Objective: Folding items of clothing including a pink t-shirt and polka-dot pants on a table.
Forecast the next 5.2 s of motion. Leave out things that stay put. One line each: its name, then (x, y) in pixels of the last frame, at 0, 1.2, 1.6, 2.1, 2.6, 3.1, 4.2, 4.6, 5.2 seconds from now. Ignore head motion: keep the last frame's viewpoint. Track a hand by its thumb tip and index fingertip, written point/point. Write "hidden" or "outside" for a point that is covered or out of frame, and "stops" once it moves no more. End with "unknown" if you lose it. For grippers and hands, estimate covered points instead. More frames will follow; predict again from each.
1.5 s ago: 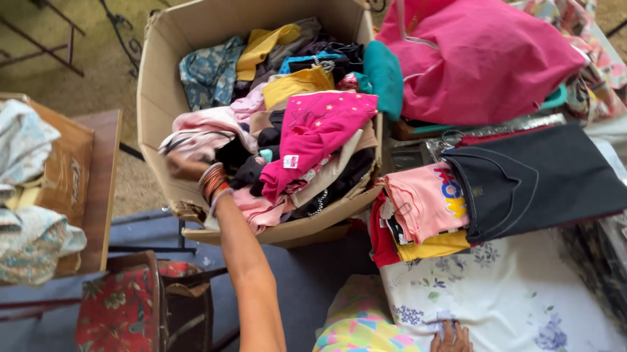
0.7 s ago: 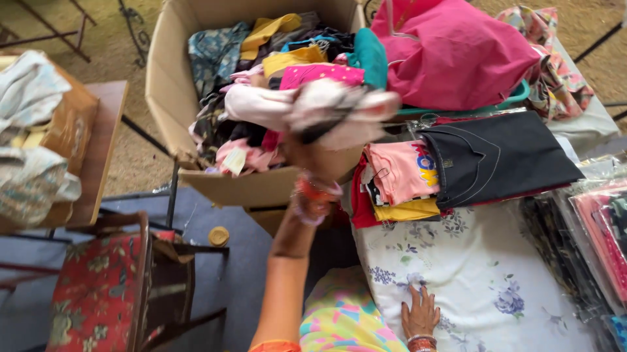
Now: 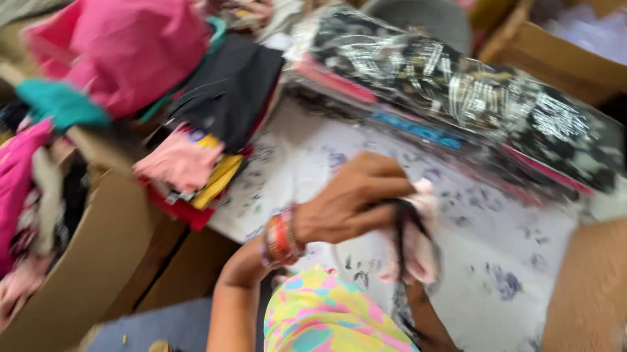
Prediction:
pink polka-dot pants: (413, 240) (495, 270) (443, 250) (403, 223) (455, 262) (426, 281) (359, 230) (356, 225) (371, 221)
left hand: (395, 211)/(410, 192) (489, 185)/(540, 180) (479, 209)/(526, 214) (496, 167)/(546, 156) (431, 165)/(465, 160) (316, 167)/(336, 160) (284, 179)/(284, 172) (292, 147)/(292, 149) (241, 168)/(233, 161)
right hand: (382, 206)/(387, 199) outside outside (484, 303)/(479, 302) outside (555, 299)/(575, 309) (473, 306)/(504, 298) (481, 295)/(479, 289) (523, 302)/(522, 298)

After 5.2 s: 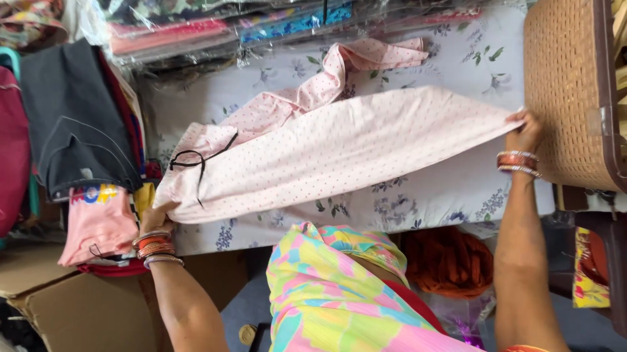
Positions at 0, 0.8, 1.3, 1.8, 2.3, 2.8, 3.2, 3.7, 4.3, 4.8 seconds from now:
pink polka-dot pants: (328, 152) (335, 165) (327, 166) (334, 172) (333, 173) (321, 166) (327, 168) (327, 176) (328, 167) (328, 167)
left hand: (176, 202)/(168, 198) (209, 214)/(178, 215) (199, 228)/(189, 221) (215, 178)/(209, 157) (233, 125)/(231, 120) (246, 161)/(230, 144) (195, 181)/(191, 176) (194, 171)/(167, 174) (272, 191)/(256, 174) (243, 185)/(218, 175)
right hand: (513, 122)/(510, 119) (497, 156)/(517, 152) (505, 167)/(497, 162) (428, 172)/(436, 152) (415, 174)/(426, 152) (414, 172)/(426, 151) (410, 170)/(423, 151) (413, 171)/(430, 152) (396, 173)/(406, 148) (478, 137)/(507, 119)

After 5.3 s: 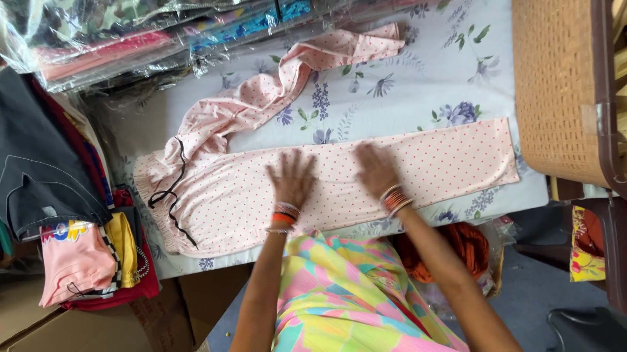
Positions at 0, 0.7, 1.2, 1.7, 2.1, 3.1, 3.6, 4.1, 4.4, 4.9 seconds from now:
pink polka-dot pants: (313, 184) (313, 184) (313, 184) (313, 184) (313, 184) (313, 184) (313, 184) (312, 173) (310, 176) (305, 163)
left hand: (312, 175)/(306, 153) (292, 171)/(283, 151) (269, 264)/(279, 240) (252, 208)/(238, 191) (218, 220)/(195, 218) (177, 217)/(160, 213) (161, 171)/(156, 143) (156, 171)/(163, 156) (151, 175)/(158, 166) (117, 234)/(113, 233)
right hand: (358, 171)/(361, 144) (400, 150)/(419, 126) (350, 233)/(335, 217) (430, 161)/(450, 136) (477, 139)/(500, 119) (387, 129)/(397, 110) (358, 68)/(353, 56) (363, 44)/(360, 29) (369, 30)/(370, 25) (473, 74)/(477, 68)

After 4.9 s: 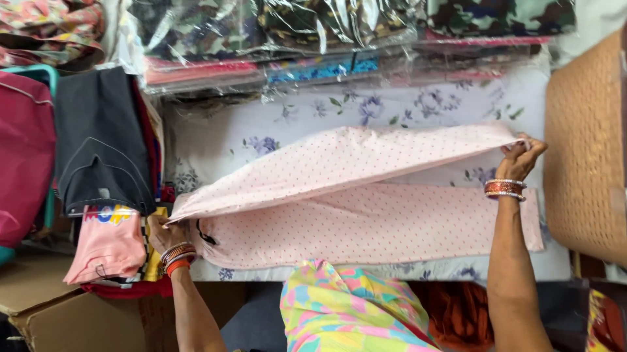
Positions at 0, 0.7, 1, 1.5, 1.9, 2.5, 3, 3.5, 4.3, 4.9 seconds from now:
pink polka-dot pants: (353, 191) (355, 195) (355, 199) (362, 213) (365, 215) (359, 216) (361, 214) (358, 213) (368, 208) (363, 208)
left hand: (169, 221)/(167, 220) (187, 208)/(182, 207) (173, 221)/(162, 210) (208, 243)/(198, 231) (199, 224)/(195, 211) (267, 187)/(279, 178) (272, 192)/(284, 186) (283, 175)/(278, 168) (286, 166)/(282, 153) (330, 249)/(329, 239)
right hand: (520, 141)/(523, 137) (502, 159)/(521, 159) (537, 177)/(551, 168) (528, 227)/(542, 225) (532, 224)/(542, 216) (502, 196)/(521, 191) (510, 198)/(521, 200) (526, 206)/(532, 203) (535, 191)/(547, 187) (528, 239)/(536, 239)

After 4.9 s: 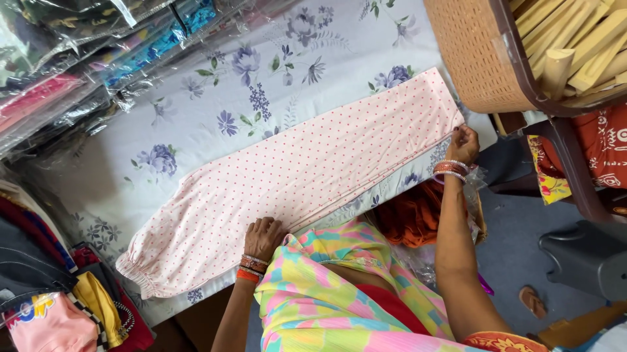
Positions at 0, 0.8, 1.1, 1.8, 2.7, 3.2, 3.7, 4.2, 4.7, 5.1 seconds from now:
pink polka-dot pants: (299, 176) (292, 179) (291, 178) (295, 186) (295, 186) (305, 187) (308, 196) stops
left hand: (285, 231)/(278, 223) (273, 232)/(271, 233) (273, 235)/(271, 235) (268, 196)/(257, 180) (213, 192)/(207, 179) (200, 190)/(191, 189) (203, 227)/(168, 231) (213, 232)/(183, 234) (175, 276)/(147, 283) (226, 232)/(202, 221)
right hand: (456, 129)/(462, 126) (452, 120)/(456, 123) (452, 121)/(457, 124) (354, 152)/(365, 126) (400, 106)/(417, 81) (397, 124)/(420, 100) (404, 127)/(426, 105) (400, 129)/(420, 106) (402, 140)/(416, 117) (329, 191)/(331, 164)

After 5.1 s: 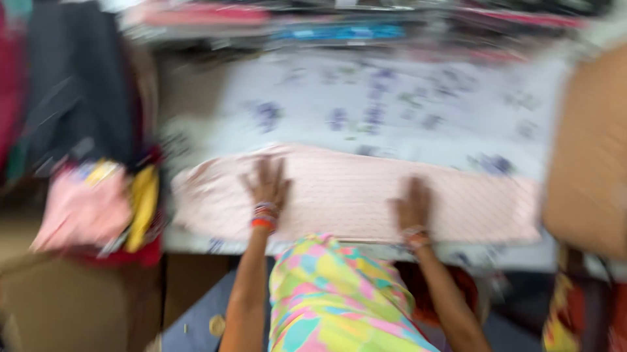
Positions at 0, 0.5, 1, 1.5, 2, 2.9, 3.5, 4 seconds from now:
pink polka-dot pants: (353, 198) (353, 198) (353, 198) (353, 198) (353, 198) (353, 198) (353, 198) (383, 187)
left hand: (288, 178)/(277, 156) (289, 144)/(270, 130) (285, 144)/(266, 128) (367, 173)/(366, 148) (339, 139)/(331, 118) (285, 233)/(284, 206) (221, 228)/(227, 208) (217, 188)/(215, 182)
right hand: (394, 200)/(412, 179) (534, 198)/(566, 187) (534, 189)/(569, 180) (411, 186)/(430, 160) (549, 193)/(576, 182) (525, 227)/(558, 225) (534, 242)/(572, 245) (492, 240)/(536, 229)

